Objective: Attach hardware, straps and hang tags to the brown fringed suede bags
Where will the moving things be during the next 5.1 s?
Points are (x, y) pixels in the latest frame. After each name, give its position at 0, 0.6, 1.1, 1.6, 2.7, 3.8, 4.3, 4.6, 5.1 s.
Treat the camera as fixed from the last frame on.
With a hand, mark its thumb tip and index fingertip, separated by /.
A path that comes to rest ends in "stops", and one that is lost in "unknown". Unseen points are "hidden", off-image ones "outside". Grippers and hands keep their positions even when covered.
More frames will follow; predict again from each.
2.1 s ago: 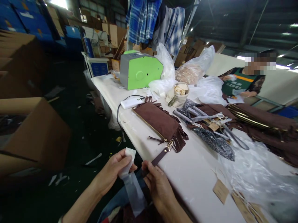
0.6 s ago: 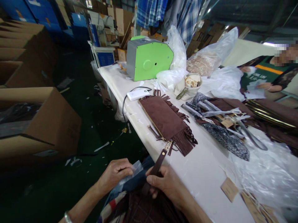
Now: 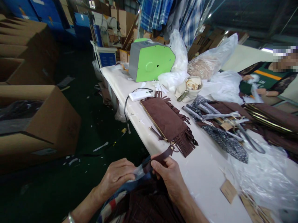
narrow clear plastic sleeve: (136, 175) (138, 179) (119, 179) (128, 175) (152, 157) (150, 164) (145, 157) (147, 157) (152, 153)
left hand: (136, 176)/(139, 174) (146, 169)/(147, 167) (130, 168)/(131, 161) (139, 170)/(139, 161) (156, 154)/(153, 155) (164, 139)/(160, 145) (148, 150)/(143, 155) (151, 151)/(147, 158) (153, 152)/(149, 157)
right hand: (151, 161)/(151, 159) (150, 159)/(152, 158) (163, 155)/(160, 154) (162, 158)/(158, 156) (161, 152)/(160, 155) (172, 149)/(172, 158) (153, 153)/(151, 152) (155, 154)/(151, 152) (161, 145)/(154, 147)

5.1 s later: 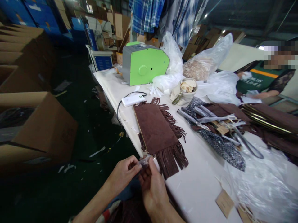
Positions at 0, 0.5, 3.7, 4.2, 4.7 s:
brown fringed suede bag with wrist strap: (155, 129) (156, 128) hidden hidden (162, 126)
narrow clear plastic sleeve: (142, 164) (147, 160) hidden hidden (157, 161)
right hand: (151, 156)/(145, 158) (150, 162)/(146, 161) outside outside (242, 220)/(232, 219)

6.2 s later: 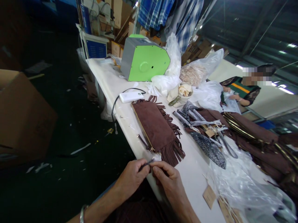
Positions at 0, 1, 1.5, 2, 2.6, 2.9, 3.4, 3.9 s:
narrow clear plastic sleeve: (147, 164) (150, 161) (149, 161) (150, 160) (143, 168) (148, 162) (150, 170) (155, 173)
left hand: (151, 166)/(150, 174) (148, 157)/(146, 170) (149, 161)/(147, 172) (148, 159)/(144, 172) (147, 160)/(145, 174) (147, 163)/(143, 176) (153, 168)/(150, 179) (152, 181)/(153, 178)
right hand: (153, 167)/(150, 167) (156, 173)/(153, 174) (153, 168)/(149, 169) (152, 167)/(149, 170) (146, 163)/(146, 168) (147, 164)/(149, 159) (153, 157)/(150, 159) (156, 168)/(156, 160)

